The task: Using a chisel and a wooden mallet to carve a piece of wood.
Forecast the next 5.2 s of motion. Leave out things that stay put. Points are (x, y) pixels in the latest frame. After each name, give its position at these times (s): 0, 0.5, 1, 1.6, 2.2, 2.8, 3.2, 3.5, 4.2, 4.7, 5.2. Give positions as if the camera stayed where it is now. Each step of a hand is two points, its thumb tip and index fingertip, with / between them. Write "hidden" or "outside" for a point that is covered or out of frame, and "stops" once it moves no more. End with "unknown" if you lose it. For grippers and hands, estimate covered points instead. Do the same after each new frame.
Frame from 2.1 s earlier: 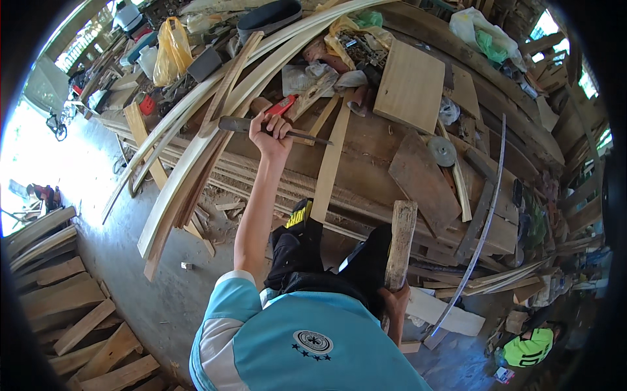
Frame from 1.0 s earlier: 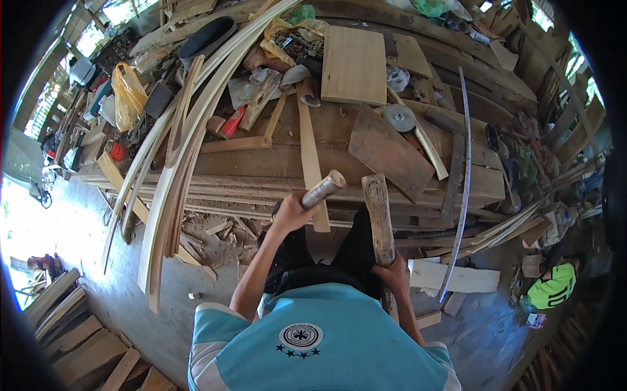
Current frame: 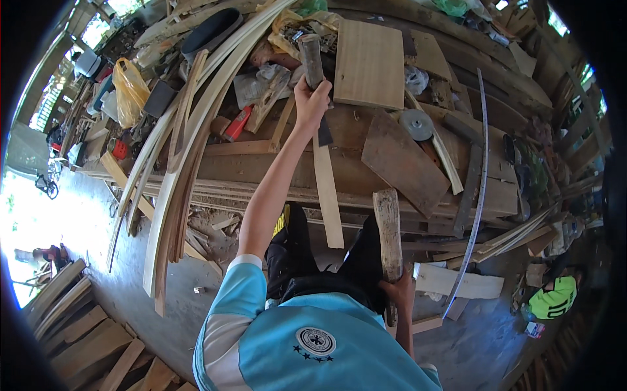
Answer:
wooden-handled chisel: (316, 93) (321, 95) (311, 96) (332, 104) (322, 121) (313, 111) (328, 116) (332, 119) (312, 126) (335, 145) (347, 162)
rough wooden club mallet: (391, 250) (391, 249) (390, 247) (397, 236) (360, 147) (387, 131) (396, 123) (479, 146) (423, 172) (455, 255) (405, 217)
left hand: (329, 82)/(324, 82) (334, 89)/(330, 87) (322, 90)/(317, 87) (352, 106)/(345, 109) (346, 108)/(344, 107) (336, 113)/(329, 116) (347, 121)/(340, 124) (351, 124)/(343, 126) (336, 132)/(325, 133) (349, 148)/(341, 145) (359, 171)/(352, 162)
right hand: (381, 282)/(397, 265) (382, 282)/(397, 263) (381, 281)/(396, 264) (383, 276)/(398, 254) (376, 218)/(397, 146) (385, 199)/(428, 115) (398, 188)/(436, 119) (416, 198)/(479, 154) (413, 198)/(440, 169) (375, 270)/(397, 241) (384, 269)/(402, 252)

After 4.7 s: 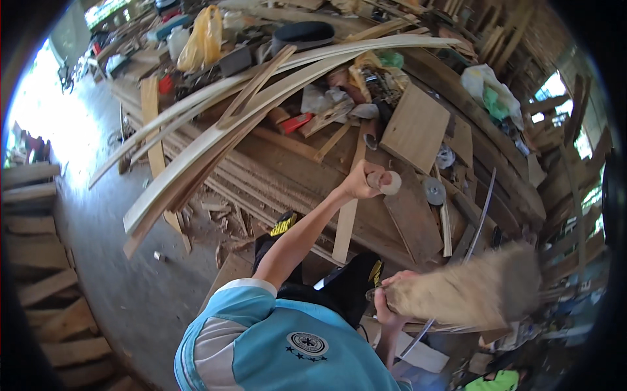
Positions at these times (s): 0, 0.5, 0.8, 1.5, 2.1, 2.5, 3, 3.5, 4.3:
wooden-handled chisel: (374, 180) (376, 198) (376, 203) (364, 205) (348, 188) (334, 136) (358, 129) (357, 120) (351, 125)
rough wooden club mallet: (446, 293) (402, 262) (413, 310) (379, 279) (375, 303) (369, 296) (369, 295) (361, 294) (447, 100)
left hand: (385, 187)/(379, 182) (383, 209)/(380, 200) (380, 212)/(377, 201) (370, 214)/(366, 204) (358, 194)/(351, 186) (349, 139)/(344, 140) (371, 134)/(364, 135) (369, 119)/(360, 123) (364, 130)/(358, 134)
right hand: (375, 292)/(402, 271) (370, 300)/(388, 291) (363, 306)/(384, 290) (354, 306)/(370, 296) (361, 306)/(374, 292) (350, 323)/(365, 305) (350, 324)/(365, 308) (346, 324)/(363, 308) (413, 122)/(468, 57)

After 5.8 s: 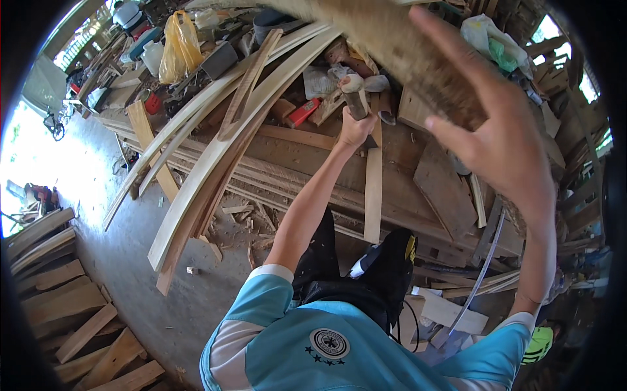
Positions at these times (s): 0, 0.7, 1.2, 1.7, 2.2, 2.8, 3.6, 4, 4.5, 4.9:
wooden-handled chisel: (360, 111) (348, 114) (333, 116) (372, 122) (359, 178) (374, 182) (381, 185) (372, 185) (373, 137) (404, 106)
rough wooden club mallet: (431, 73) (425, 213) (389, 213) (417, 235) (398, 228) (400, 229) (436, 250) (436, 249) (430, 246) (426, 246)
flat pale wood strip: (374, 171) (374, 171) (375, 172) (396, 184) (392, 189) (392, 202) (386, 177) (380, 199) (395, 194) (395, 194)
left hand: (376, 114)/(371, 117) (365, 116)/(360, 118) (348, 115)/(343, 115) (386, 124)/(380, 123) (374, 181)/(355, 181) (387, 189)/(373, 190) (382, 189)/(376, 183) (378, 188)/(369, 184) (390, 135)/(381, 143) (416, 101)/(412, 103)
right hand: (446, 127)/(417, 37) (411, 238)/(416, 227) (390, 238)/(381, 221) (417, 251)/(399, 236) (398, 240)/(378, 231) (394, 244)/(393, 229) (423, 271)/(429, 256) (423, 267)/(427, 252) (416, 270)/(425, 253) (413, 273)/(423, 257)

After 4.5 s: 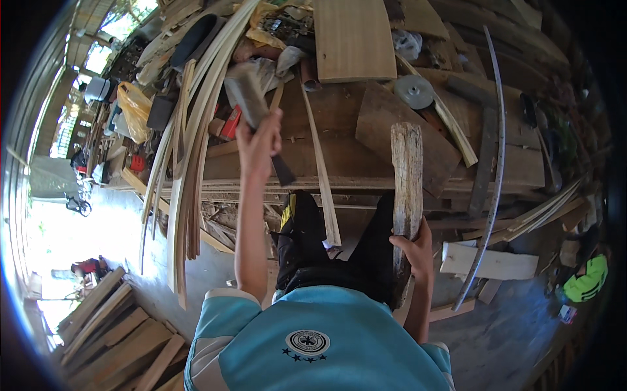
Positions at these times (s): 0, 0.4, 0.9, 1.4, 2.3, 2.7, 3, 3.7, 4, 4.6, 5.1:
wooden-handled chisel: (261, 125) (267, 80) (278, 86) (286, 89) (307, 87) (299, 92) (306, 99) (308, 89) (312, 90) (319, 93) (312, 86)
rough wooden club mallet: (407, 205) (403, 207) (405, 206) (406, 203) (396, 90) (399, 85) (350, 121) (469, 134) (464, 132) (434, 137) (575, 165)
left hand: (278, 113)/(275, 125) (281, 66)/(277, 71) (295, 76)/(292, 80) (301, 78)/(299, 80) (323, 85)/(320, 91) (317, 86)/(313, 94) (326, 85)/(321, 94) (322, 82)/(318, 90) (326, 86)/(323, 92) (332, 87)/(328, 91) (324, 80)/(320, 86)
right hand: (395, 238)/(404, 215) (390, 243)/(405, 220) (391, 242)/(406, 220) (396, 239)/(415, 209) (372, 154)/outside (373, 133)/outside (376, 171)/(345, 76) (453, 217)/(506, 96) (449, 216)/(498, 101) (429, 214)/(466, 102) unknown

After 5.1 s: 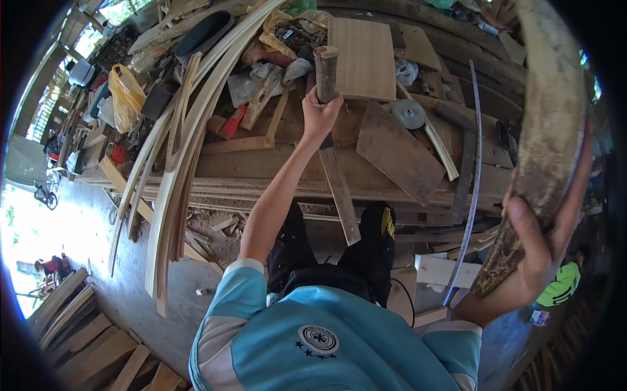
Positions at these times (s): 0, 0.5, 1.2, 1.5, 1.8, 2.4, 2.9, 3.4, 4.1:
wooden-handled chisel: (326, 98) (328, 98) (334, 101) (335, 104) (326, 109) (330, 108) (333, 109) (329, 109) (328, 111)
rough wooden club mallet: (544, 156) (498, 140) (458, 128) (511, 114) (408, 109) (448, 88) (469, 73) (418, 77) (398, 120)
left hand: (339, 94)/(333, 98) (344, 94)/(337, 99) (348, 100)/(342, 104) (351, 100)/(346, 104) (343, 103)/(337, 109) (345, 104)/(339, 108) (348, 105)/(341, 110) (345, 107)/(338, 110) (344, 109)/(335, 115)
right hand: (523, 202)/(584, 121) (479, 209)/(529, 119) (451, 202)/(489, 117) (476, 143)/(523, 41) (411, 140)/(402, 70) (410, 120)/(414, 15) (429, 98)/outside (401, 111)/(403, 24) (408, 140)/(391, 70)

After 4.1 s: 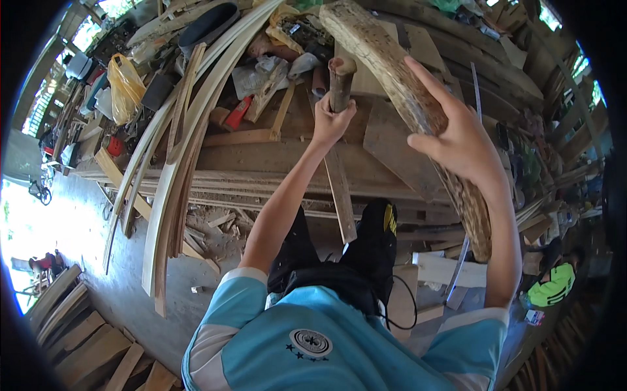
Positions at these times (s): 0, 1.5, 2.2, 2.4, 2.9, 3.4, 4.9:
wooden-handled chisel: (337, 104) (265, 136) (264, 96) (289, 97) (307, 94) (323, 94) (331, 94)
rough wooden club mallet: (419, 112) (419, 146) (419, 146) (419, 146) (419, 146) (418, 146) (488, 109)
flat pale wood strip: (336, 174) (324, 159) (325, 159) (327, 161) (327, 162) (330, 170) (330, 170)
left hand: (353, 103)/(344, 108) (263, 122)/(263, 132) (283, 82)/(274, 87) (307, 88)/(300, 94) (324, 89)/(318, 98) (339, 91)/(333, 100) (347, 95)/(339, 103)
right hand: (424, 133)/(411, 65) (331, 201)/(331, 199) (325, 202)/(332, 203) (325, 203)/(331, 204) (324, 204)/(329, 205) (414, 172)/(439, 158) (475, 177)/(496, 81)

